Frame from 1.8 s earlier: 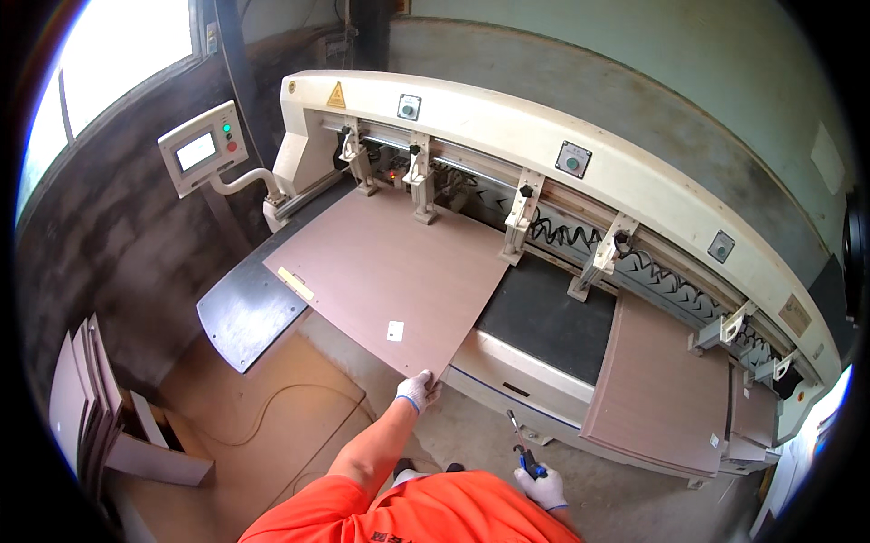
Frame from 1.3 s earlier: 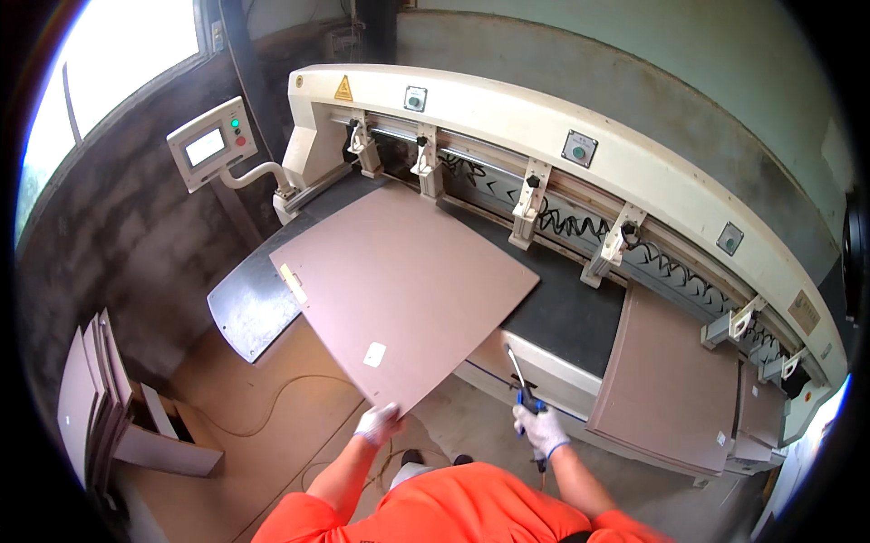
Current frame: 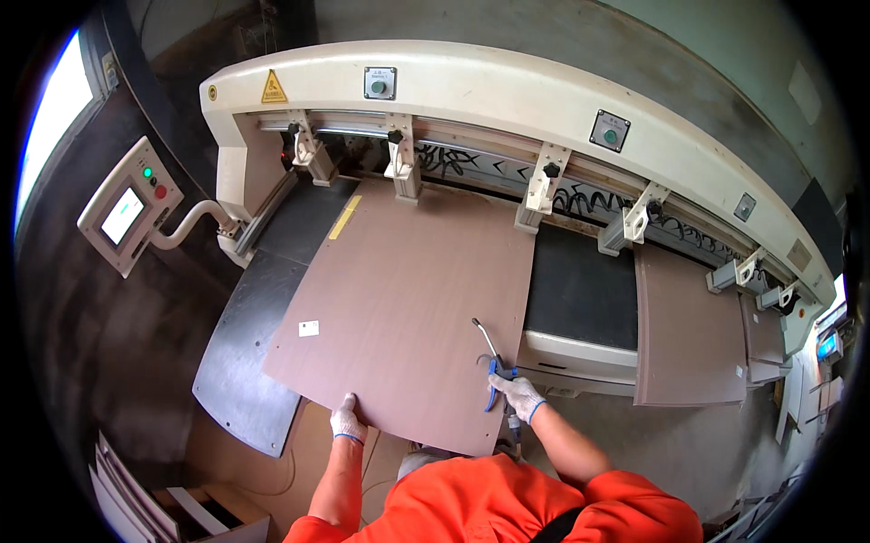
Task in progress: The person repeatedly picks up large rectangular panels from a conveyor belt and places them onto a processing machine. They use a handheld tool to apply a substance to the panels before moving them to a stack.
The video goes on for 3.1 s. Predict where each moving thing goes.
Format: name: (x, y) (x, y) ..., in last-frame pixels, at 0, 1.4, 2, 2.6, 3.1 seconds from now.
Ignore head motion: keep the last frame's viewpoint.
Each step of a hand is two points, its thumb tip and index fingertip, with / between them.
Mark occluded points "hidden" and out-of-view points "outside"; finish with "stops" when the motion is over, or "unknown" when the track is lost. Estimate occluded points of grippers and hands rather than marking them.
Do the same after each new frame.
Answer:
large pinkish-brown panel with yellow tape: (411, 305) (339, 288) (337, 292) (332, 276) (332, 276)
blue air blow gun: (496, 369) (413, 137) (460, 323) (606, 400) (625, 402)
left hand: (349, 393)/(346, 388) (333, 378)/(331, 376) (325, 375)/(335, 370) (372, 408)/(384, 413) (442, 493)/(450, 496)
right hand: (488, 377)/(488, 384) (417, 157)/(433, 151) (476, 326)/(488, 334) (612, 406)/(611, 418) (628, 422)/(631, 425)

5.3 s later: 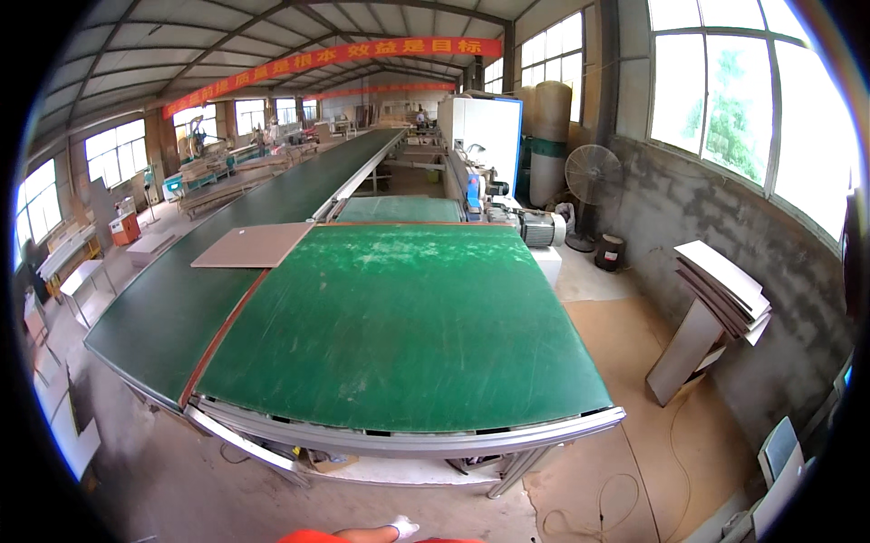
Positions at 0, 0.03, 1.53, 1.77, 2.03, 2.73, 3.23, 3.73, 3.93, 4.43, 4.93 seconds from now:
left hand: (419, 526)/(409, 526) (413, 524)/(403, 525) (585, 507)/(573, 505) (627, 499)/(619, 497) (688, 495)/(686, 493) (739, 520)/(734, 523) (738, 518)/(735, 522) (738, 519)/(735, 523) (738, 520)/(734, 524) (722, 442)/(717, 451) (748, 483)/(743, 491)

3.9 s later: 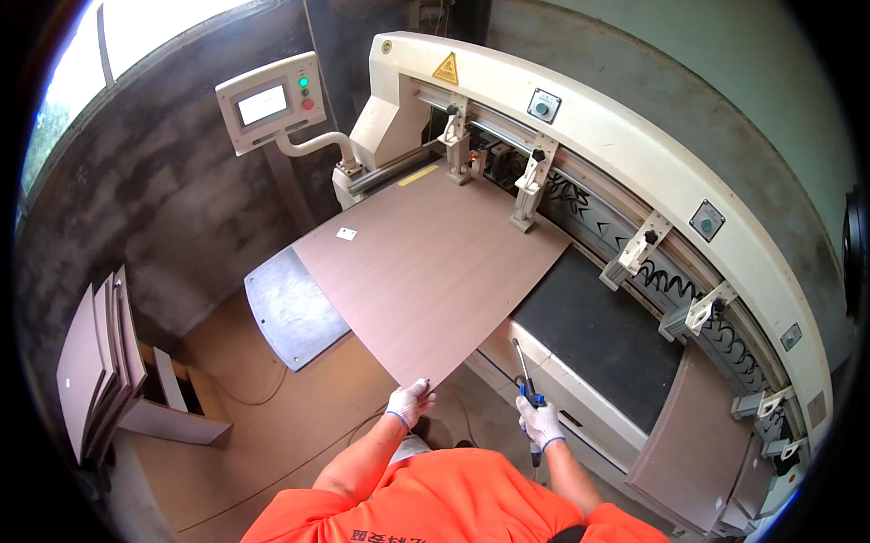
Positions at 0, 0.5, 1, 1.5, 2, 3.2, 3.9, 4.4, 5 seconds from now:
large pinkish-brown panel with yellow tape: (430, 263) (406, 328) (459, 311) (477, 274) (485, 278) (486, 284) (486, 291) stops
blue air blow gun: (527, 390) (556, 356) (545, 414) (533, 374) (615, 351) (539, 439) (595, 436) (566, 490) outside
left hand: (422, 381)/(427, 384) (292, 442)/(305, 439) (359, 371)/(370, 372) (424, 329)/(427, 330) (436, 342)/(441, 346) (436, 347)/(441, 349) (403, 403)/(408, 413) (406, 525)/(401, 527) outside
right hand: (520, 398)/(524, 413) (543, 364)/(547, 374) (535, 415)/(532, 419) (524, 376)/(521, 382) (600, 349)/(597, 357) (542, 449)/(545, 454) (586, 444)/(584, 452) (565, 503)/(567, 502) outside

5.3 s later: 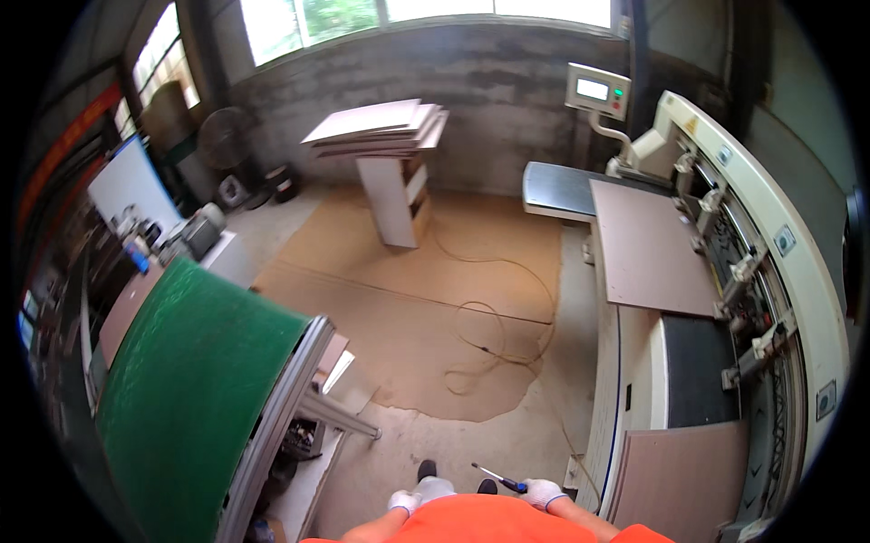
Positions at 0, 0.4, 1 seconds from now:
blue air blow gun: (510, 483) (502, 475) (413, 503)
left hand: (416, 496)/(410, 498) (383, 508)/(382, 511) outside
right hand: (512, 497)/(521, 491) (506, 489)/(514, 482) (427, 510)/(433, 501)

